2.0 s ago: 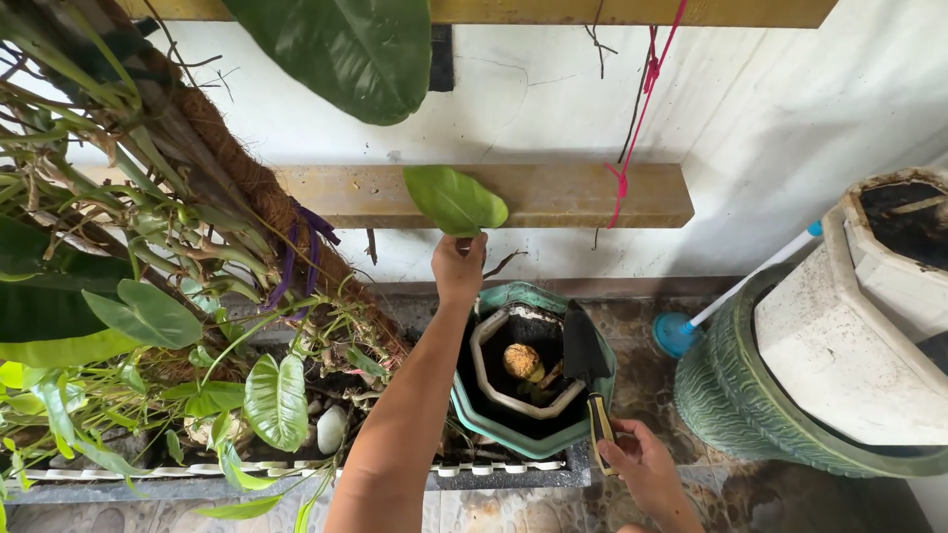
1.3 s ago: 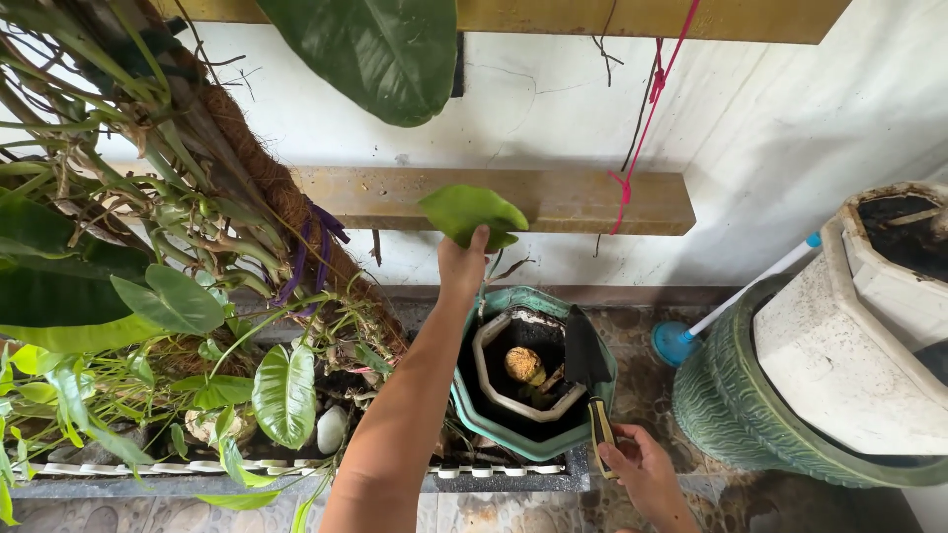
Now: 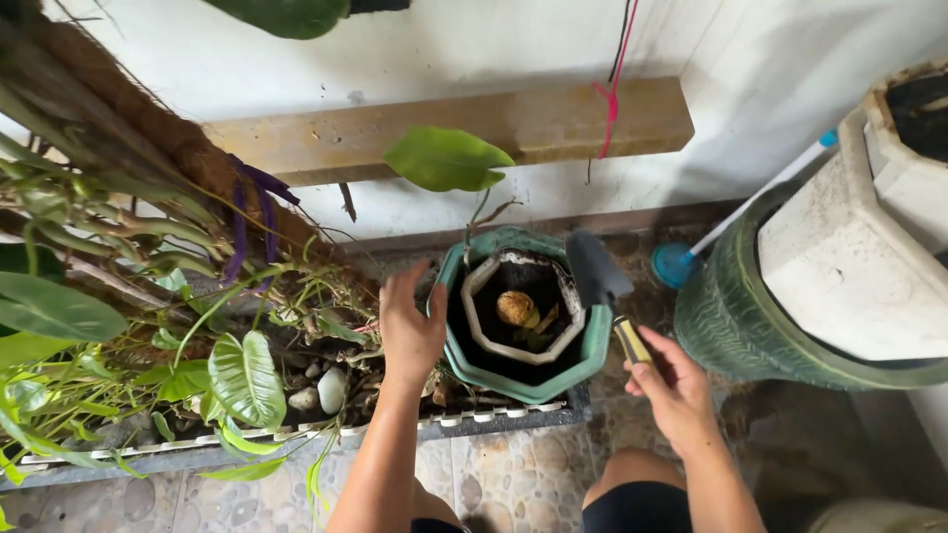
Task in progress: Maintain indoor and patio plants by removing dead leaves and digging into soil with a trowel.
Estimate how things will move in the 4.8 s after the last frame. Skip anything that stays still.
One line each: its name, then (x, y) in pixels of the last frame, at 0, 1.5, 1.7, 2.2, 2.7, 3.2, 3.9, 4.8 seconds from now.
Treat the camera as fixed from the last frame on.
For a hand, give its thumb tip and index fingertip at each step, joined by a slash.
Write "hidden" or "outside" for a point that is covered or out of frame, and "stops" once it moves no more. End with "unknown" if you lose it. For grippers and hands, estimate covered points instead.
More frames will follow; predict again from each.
black trowel with yellow handle: (609, 298) (621, 320) (619, 315) (625, 309) (640, 342) (625, 326) (614, 316) (568, 291)
dry brown leaf and thin stem: hidden (456, 318) (450, 321) (450, 299) (451, 276) (451, 253) (423, 338) (417, 367)
left hand: (439, 285)/(422, 260) (449, 317)/(449, 318) (441, 318)/(443, 321) (521, 266)/(504, 232) (502, 261)/(501, 230) (447, 268)/(439, 265) (415, 356)/(416, 353) (411, 383)/(411, 378)
right hand: (637, 366)/(641, 332) (680, 349)/(676, 334) (664, 343)/(662, 330) (671, 350)/(669, 332) (723, 377)/(706, 360) (703, 353)/(692, 337) (689, 302)/(677, 300) (593, 316)/(606, 299)

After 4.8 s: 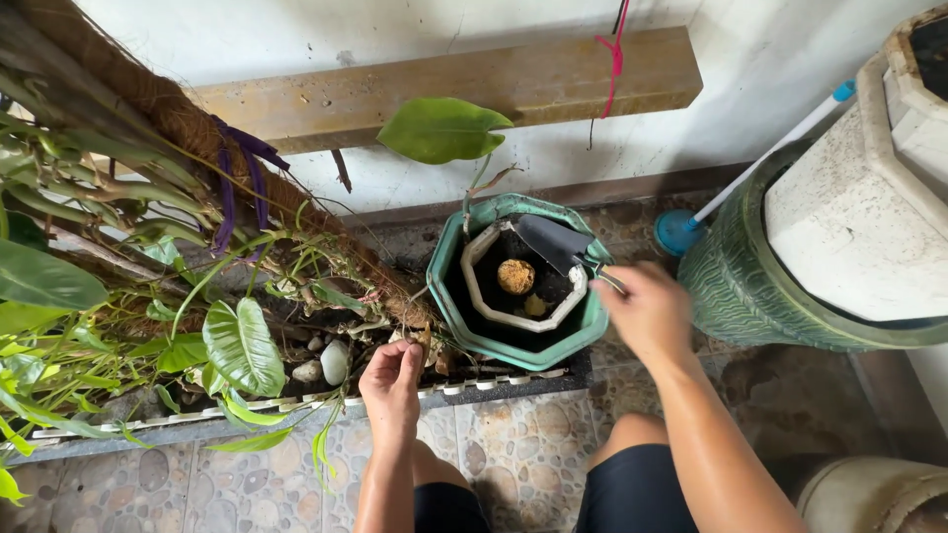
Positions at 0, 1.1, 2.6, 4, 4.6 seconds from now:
dry brown leaf and thin stem: (419, 335) (405, 346) (392, 367) hidden hidden
wilted yellow-green leaf: (535, 306) (541, 286) (536, 285) hidden hidden
left hand: (413, 350)/(413, 345) (397, 360)/(397, 357) (388, 372)/(388, 370) unknown
right hand: (596, 279)/(609, 262) (544, 279)/(546, 274) (545, 282)/(546, 284) unknown

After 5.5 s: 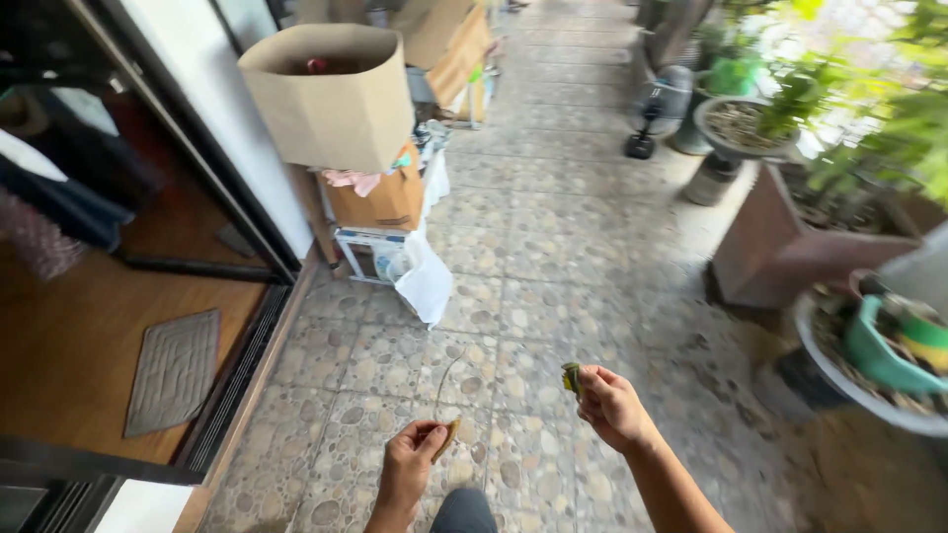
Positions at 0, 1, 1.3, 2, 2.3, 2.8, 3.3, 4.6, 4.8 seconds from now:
dry brown leaf and thin stem: (447, 426) (401, 287) (403, 282) hidden hidden hidden hidden hidden hidden
left hand: (440, 426)/(445, 427) (397, 286)/(398, 292) (405, 279)/(403, 285) (440, 251)/(441, 260) (488, 284)/(479, 298) (588, 453)/(585, 448) outside unknown
right hand: (585, 370)/(582, 378) (424, 238)/(424, 240) (444, 261)/(446, 265) (513, 300)/(512, 310) (544, 369)/(538, 379) outside outside unknown

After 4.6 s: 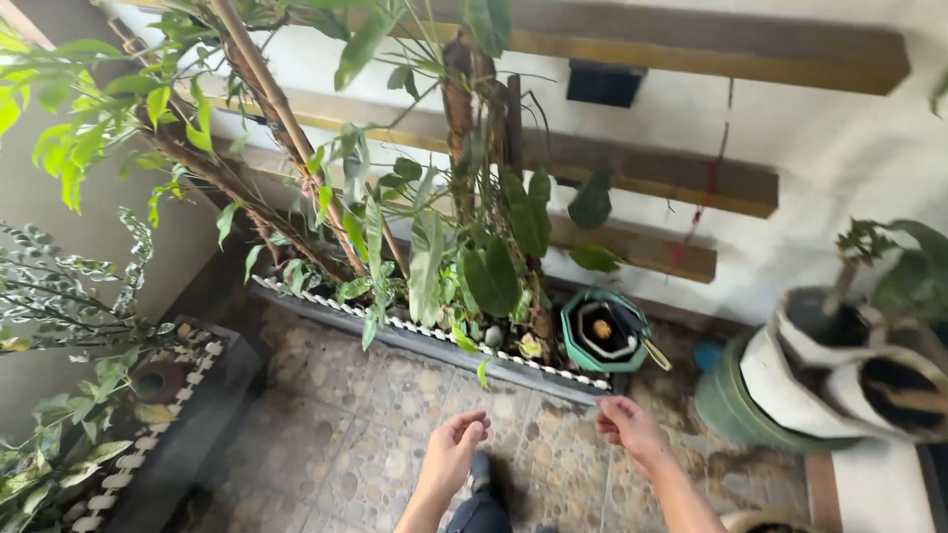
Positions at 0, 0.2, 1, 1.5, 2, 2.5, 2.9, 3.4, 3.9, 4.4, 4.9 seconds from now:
left hand: (479, 427)/(485, 420) (466, 355)/(473, 345) (440, 197)/(433, 185) (483, 177)/(468, 165) (502, 176)/(491, 168) (515, 144)/(512, 143) (504, 171)/(503, 172) (485, 192)/(484, 190) (494, 184)/(494, 179) (490, 183)/(500, 182) (474, 207)/(484, 212)
right hand: (607, 404)/(599, 406) (577, 337)/(569, 337) (543, 174)/(541, 171) (517, 127)/(508, 123) (488, 105)/(488, 115) (522, 142)/(520, 143) (512, 82)/(507, 66) (479, 89)/(500, 88) (510, 60)/(511, 64) (510, 134)/(505, 135) (476, 88)/(479, 92)

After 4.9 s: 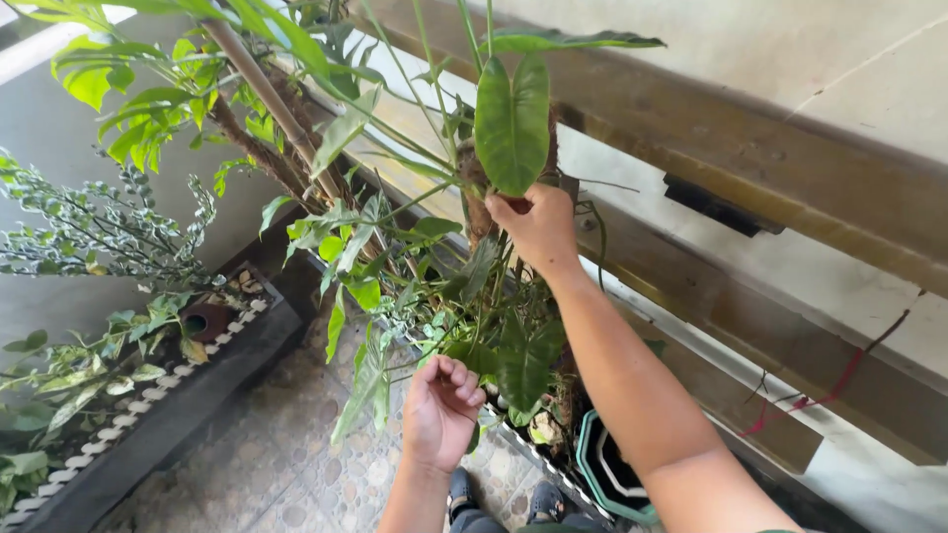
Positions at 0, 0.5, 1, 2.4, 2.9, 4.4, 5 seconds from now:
left hand: (435, 360)/(443, 374) (442, 369)/(454, 387) (481, 383)/(479, 366) (486, 389)/(495, 403) (460, 389)/(479, 400) (428, 331)/(431, 323) (451, 299)/(456, 297)
right hand: (492, 202)/(500, 203) (522, 346)/(522, 309) (498, 391)/(500, 360) (565, 363)/(566, 360) (474, 431)/(472, 419) (449, 318)/(457, 317) (443, 333)/(450, 326)

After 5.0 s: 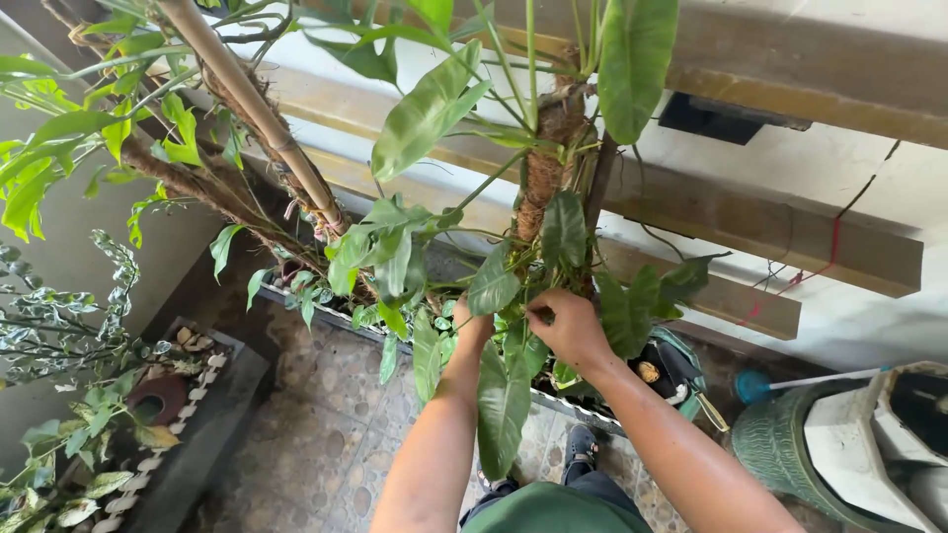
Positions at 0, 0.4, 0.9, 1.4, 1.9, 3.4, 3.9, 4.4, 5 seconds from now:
left hand: (489, 285)/(489, 282) (489, 300)/(487, 296) (489, 298)/(486, 297) (479, 299)/(480, 295) (473, 300)/(477, 311) (474, 305)/(483, 331) (504, 300)/(511, 305) (521, 277)/(520, 262) (533, 260)/(524, 251)
right hand: (528, 318)/(531, 310) (541, 292)/(541, 285) (512, 303)/(517, 300) (496, 304)/(501, 292) (505, 313)/(504, 301) (533, 277)/(529, 279) (525, 250)/(513, 263) (535, 262)/(527, 269) (580, 329)/(579, 342)

